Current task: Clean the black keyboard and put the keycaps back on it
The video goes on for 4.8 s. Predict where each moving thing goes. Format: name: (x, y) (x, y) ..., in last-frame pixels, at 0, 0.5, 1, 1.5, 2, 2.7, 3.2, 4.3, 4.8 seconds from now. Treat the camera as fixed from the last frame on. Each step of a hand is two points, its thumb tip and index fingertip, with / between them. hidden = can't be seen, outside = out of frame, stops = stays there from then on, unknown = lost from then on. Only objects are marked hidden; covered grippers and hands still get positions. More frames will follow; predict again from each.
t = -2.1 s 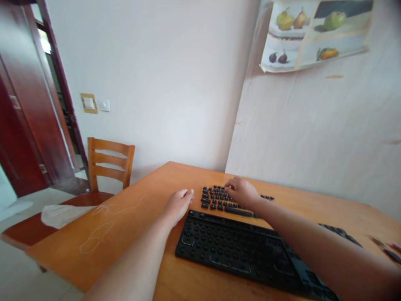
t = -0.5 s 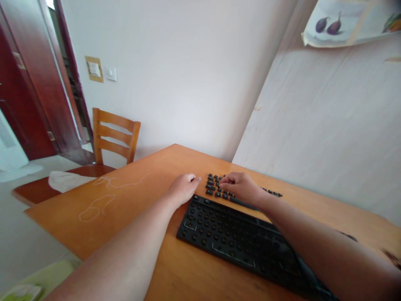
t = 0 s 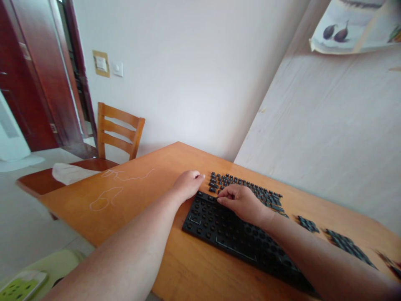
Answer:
right hand: (221, 200)/(220, 202) (220, 200)/(220, 203) (220, 200)/(219, 203) (220, 200)/(219, 203) (219, 200)/(220, 205) (219, 201)/(220, 205) (225, 200)/(217, 204) (227, 212)/(217, 206) (241, 184)/(235, 184)

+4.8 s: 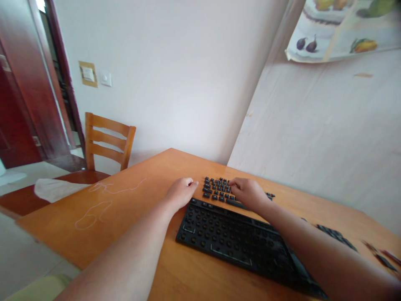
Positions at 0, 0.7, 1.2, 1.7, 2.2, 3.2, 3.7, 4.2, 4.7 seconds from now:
small black keycap: (221, 179) (221, 178) (222, 177) (220, 201) (217, 206) stops
right hand: (234, 188)/(229, 188) (223, 179)/(223, 180) (223, 178)/(223, 179) (223, 201)/(221, 203) (220, 209)/(219, 212) (219, 209)/(219, 212) (220, 209)/(220, 213) (225, 213)/(216, 217) (226, 208)/(219, 213)

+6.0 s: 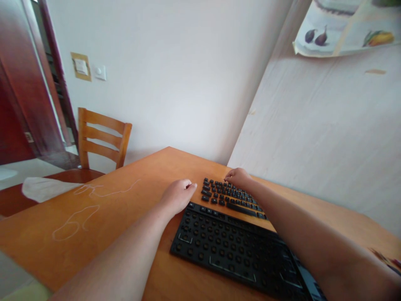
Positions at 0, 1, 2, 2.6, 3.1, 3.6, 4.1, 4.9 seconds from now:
small black keycap: (225, 181) (223, 212) stops
right hand: (226, 180)/(226, 182) (226, 215)/(223, 219) (226, 216)/(224, 219) (229, 216)/(222, 216) (231, 222)/(221, 221) (242, 191)/(237, 191) (234, 183)/(232, 183) (233, 191)/(232, 192)

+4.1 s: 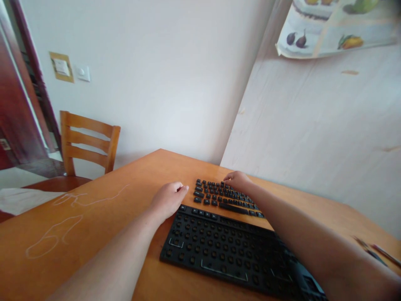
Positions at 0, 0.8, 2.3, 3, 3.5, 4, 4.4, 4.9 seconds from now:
small black keycap: (223, 182) (224, 190) (224, 218) stops
left hand: (188, 188)/(183, 198) (189, 187)/(184, 197) (189, 188)/(185, 197) (199, 193)/(192, 202) (207, 205)/(203, 209) (210, 210)/(210, 211) (210, 212)/(209, 212) (211, 213)/(209, 214)
right hand: (226, 183)/(224, 183) (225, 191)/(225, 192) (229, 221)/(226, 222) (229, 220)/(228, 225) (236, 228)/(223, 224) (239, 224)/(226, 224) (240, 186)/(236, 186) (229, 184)/(228, 183)

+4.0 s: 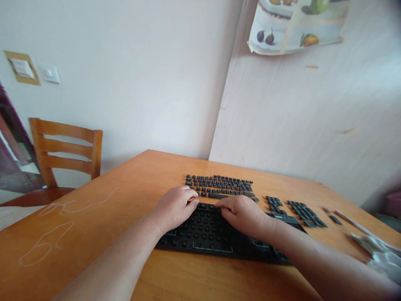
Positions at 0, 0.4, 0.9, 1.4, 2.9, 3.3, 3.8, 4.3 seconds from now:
small black keycap: hidden (219, 176) (215, 175) (216, 175) (217, 207) stops
right hand: (225, 209)/(215, 211) (227, 177)/(223, 177) (217, 176)/(216, 176) (218, 175)/(217, 176) (221, 208)/(219, 210) (224, 206)/(219, 210) (227, 208)/(218, 212) (228, 176)/(226, 177)

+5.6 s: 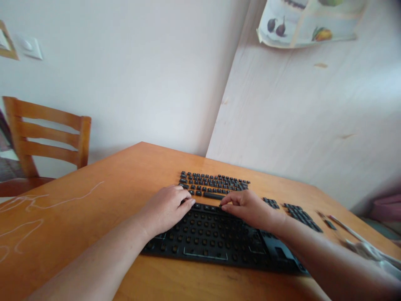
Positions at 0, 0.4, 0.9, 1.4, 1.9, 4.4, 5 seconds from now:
left hand: (195, 200)/(191, 206) (195, 200)/(191, 206) (195, 201)/(191, 206) (194, 199)/(191, 205) (188, 191)/(187, 191) (214, 224)/(206, 208) (229, 230)/(218, 214)
right hand: (225, 207)/(222, 209) (223, 210)/(220, 211) (223, 211)/(220, 212) (224, 210)/(221, 214) (272, 204)/(270, 212) (290, 232)/(293, 246) (290, 232)/(294, 248)

